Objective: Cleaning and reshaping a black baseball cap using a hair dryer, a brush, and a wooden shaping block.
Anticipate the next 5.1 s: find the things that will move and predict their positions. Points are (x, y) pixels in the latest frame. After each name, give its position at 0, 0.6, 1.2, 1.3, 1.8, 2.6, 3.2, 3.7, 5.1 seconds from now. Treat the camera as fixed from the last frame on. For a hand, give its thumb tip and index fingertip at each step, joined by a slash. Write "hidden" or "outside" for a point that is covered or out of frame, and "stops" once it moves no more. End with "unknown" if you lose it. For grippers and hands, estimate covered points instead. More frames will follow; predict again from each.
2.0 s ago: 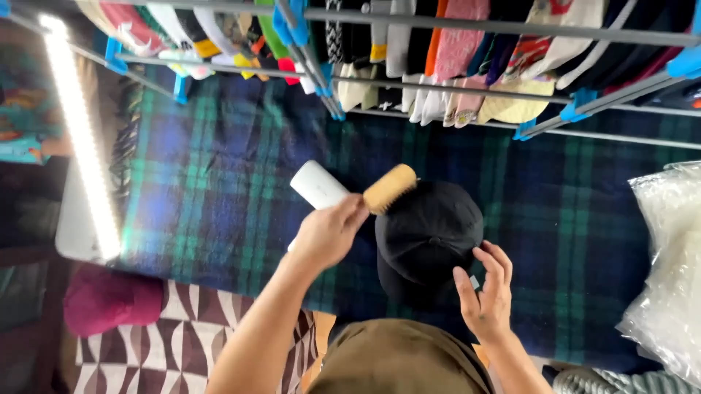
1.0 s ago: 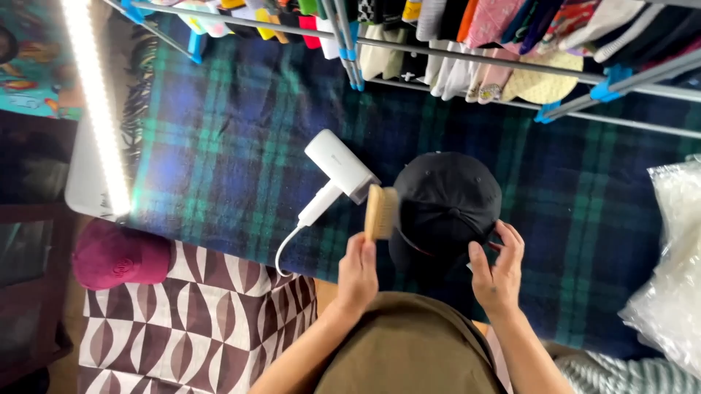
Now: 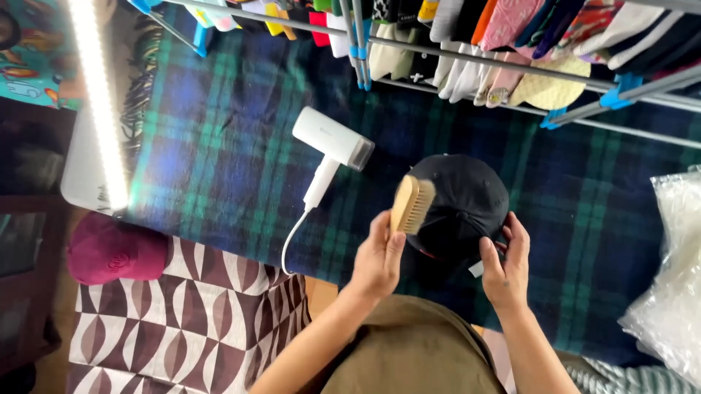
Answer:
black baseball cap: (456, 212) (454, 204) (450, 197) (450, 197) (441, 215) (444, 218) (439, 224) (437, 225) (430, 221)
wooden brush: (409, 210) (433, 212) (495, 224) (481, 215) (501, 178) (522, 172) (515, 178) (499, 207) (497, 166)
left hand: (404, 233)/(399, 211) (421, 238)/(408, 200) (472, 264)/(477, 251) (464, 262)/(470, 240) (393, 243)/(397, 238) (392, 232)/(393, 221) (385, 200)/(389, 185) (385, 205)/(390, 191) (380, 237)/(377, 220)
right hand: (482, 241)/(512, 215) (479, 240)/(510, 215) (457, 273)/(460, 249) (484, 258)/(495, 221) (519, 201)/(515, 189) (523, 199)/(517, 212) (510, 197)/(487, 211) (526, 222)/(497, 244) (520, 178)/(512, 206)

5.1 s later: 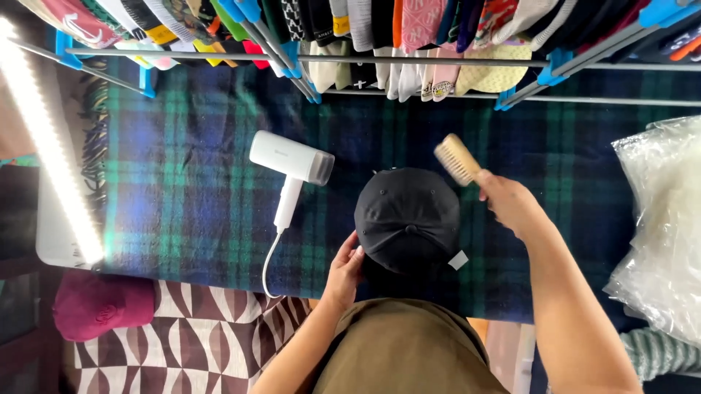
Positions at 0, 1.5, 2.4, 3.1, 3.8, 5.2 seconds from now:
wooden brush: (461, 163) (396, 159) (390, 184) (343, 243) (336, 269) (497, 265)
left hand: (360, 249)/(356, 231) (397, 162)/(392, 157) (381, 188)/(384, 171) (346, 252)/(338, 223) (362, 280)/(350, 266) (365, 251)/(369, 257)
right hand: (484, 172)/(482, 200) (421, 252)/(429, 243) (426, 251)/(457, 210) (444, 240)/(469, 200) (386, 321)/(385, 284) (505, 286)/(511, 284)

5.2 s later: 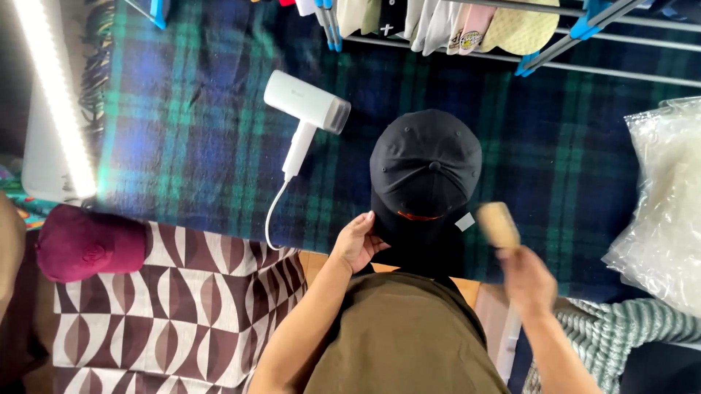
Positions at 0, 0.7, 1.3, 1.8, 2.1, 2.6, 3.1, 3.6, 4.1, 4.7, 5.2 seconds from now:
black baseball cap: (424, 181) (419, 181) (421, 180) (419, 184) (418, 177) (421, 185) (422, 186) (431, 163) (436, 122) (431, 243) (422, 206)
wooden brush: (499, 231) (437, 206) (498, 229) (454, 212) (501, 153) (544, 172) (520, 180) (521, 186) stops
left hand: (370, 213)/(374, 219) (368, 214)/(373, 220) (368, 213)/(377, 217) (370, 214)/(375, 221) (371, 210)/(374, 216) (369, 217)/(373, 220) (362, 181)/(359, 166) (373, 145)/(373, 130) (381, 107)/(381, 95) (356, 186)/(382, 191) (371, 229)/(372, 212)
right hand: (504, 253)/(510, 251) (460, 232)/(468, 234) (499, 254)/(508, 257) (460, 235)/(467, 231) (507, 179)/(495, 201) (528, 203)/(540, 207) (494, 200)/(505, 192) (505, 142)/(462, 139) (502, 103)/(463, 105) (473, 261)/(459, 224) (460, 187)/(441, 185)

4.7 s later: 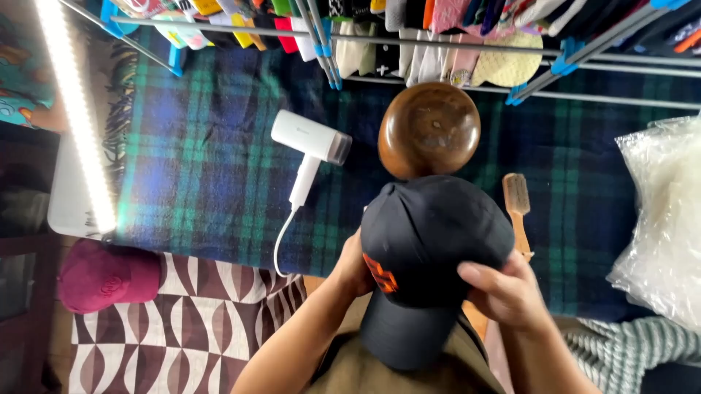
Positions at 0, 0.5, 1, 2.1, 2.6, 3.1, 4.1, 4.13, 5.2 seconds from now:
black baseball cap: (429, 257) (421, 223) (418, 230) (439, 252) (428, 258) (429, 247) (421, 228) (424, 230) (404, 221)
wooden brush: (517, 206) (517, 206) (518, 196) (402, 259) (452, 204) (386, 310) (461, 246) (464, 248) (480, 254)
left hand: (357, 206)/(383, 210) (373, 247)/(374, 231) (353, 228)/(362, 220) (380, 262)/(385, 236) (372, 253)/(377, 249) (362, 240)/(376, 243) (363, 247)/(361, 232) (367, 250)/(364, 231) (351, 239)/(351, 220)
right hand: (469, 273)/(454, 237) (455, 204)/(437, 202) (524, 236)/(530, 240) (438, 273)/(442, 268) (464, 234)/(473, 230) (419, 315)/(429, 310) (474, 290)/(480, 284) (471, 293)/(476, 287) (491, 293)/(508, 302)

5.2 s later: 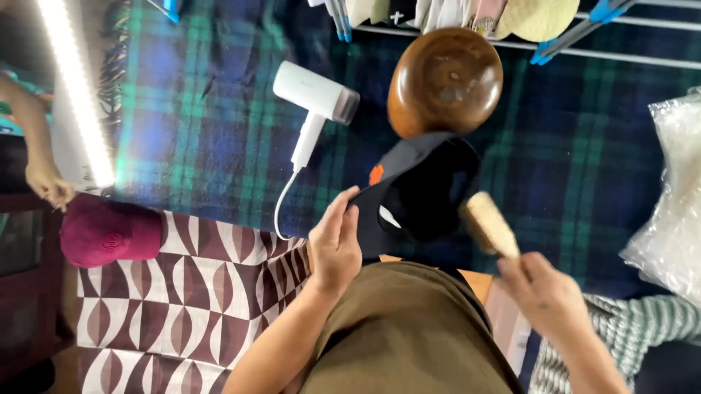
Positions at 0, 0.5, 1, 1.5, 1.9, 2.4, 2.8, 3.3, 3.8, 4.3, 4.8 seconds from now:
black baseball cap: (414, 192) (435, 179) (409, 152) (433, 169) (442, 161) (437, 172) (446, 182) (429, 166) (444, 189) (426, 171) (456, 182)
wooden brush: (492, 228) (510, 130) (441, 197) (409, 216) (419, 192) (457, 192) (453, 211) (464, 222) (417, 248) (447, 205) (436, 196)
left hand: (355, 209)/(356, 189) (402, 162)/(389, 99) (364, 176)/(365, 152) (390, 181)/(380, 149) (396, 176)/(394, 146) (400, 180)/(406, 156) (405, 186)/(409, 164) (384, 177)/(377, 149) (398, 180)/(399, 159) (383, 186)/(379, 162) (409, 182)/(413, 155)
right hand: (501, 268)/(517, 278) (474, 159)/(492, 149) (462, 236)/(458, 231) (410, 251)/(424, 246) (437, 213)/(442, 207) (474, 231)/(481, 217) (474, 244)/(469, 236) (480, 264)/(487, 254) (442, 275)/(447, 261) (462, 243)/(455, 242) (445, 222)/(459, 212)

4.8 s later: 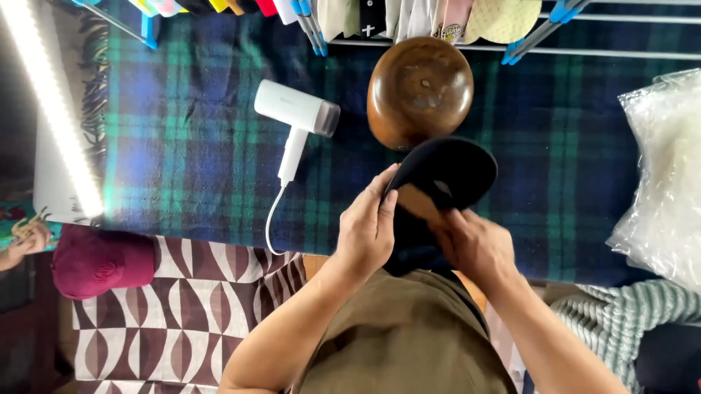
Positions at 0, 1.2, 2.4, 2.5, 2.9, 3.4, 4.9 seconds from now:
black baseball cap: (438, 192) (404, 217) (425, 232) (426, 226) (427, 226) (425, 237) (435, 242)
wooden brush: (419, 205) (439, 199) (524, 182) stops
left hand: (395, 193)/(397, 167) (370, 211)/(362, 183) (389, 283)/(392, 282) (370, 263)/(391, 262) (390, 231)/(372, 152) (386, 182)/(394, 191) (378, 195)/(382, 201)
right hand: (435, 231)/(447, 221) (435, 217)/(456, 230) (495, 220)/(484, 183) (495, 221)/(486, 168) (509, 221)/(498, 154) (498, 219)/(489, 204) (500, 190)/(470, 158)

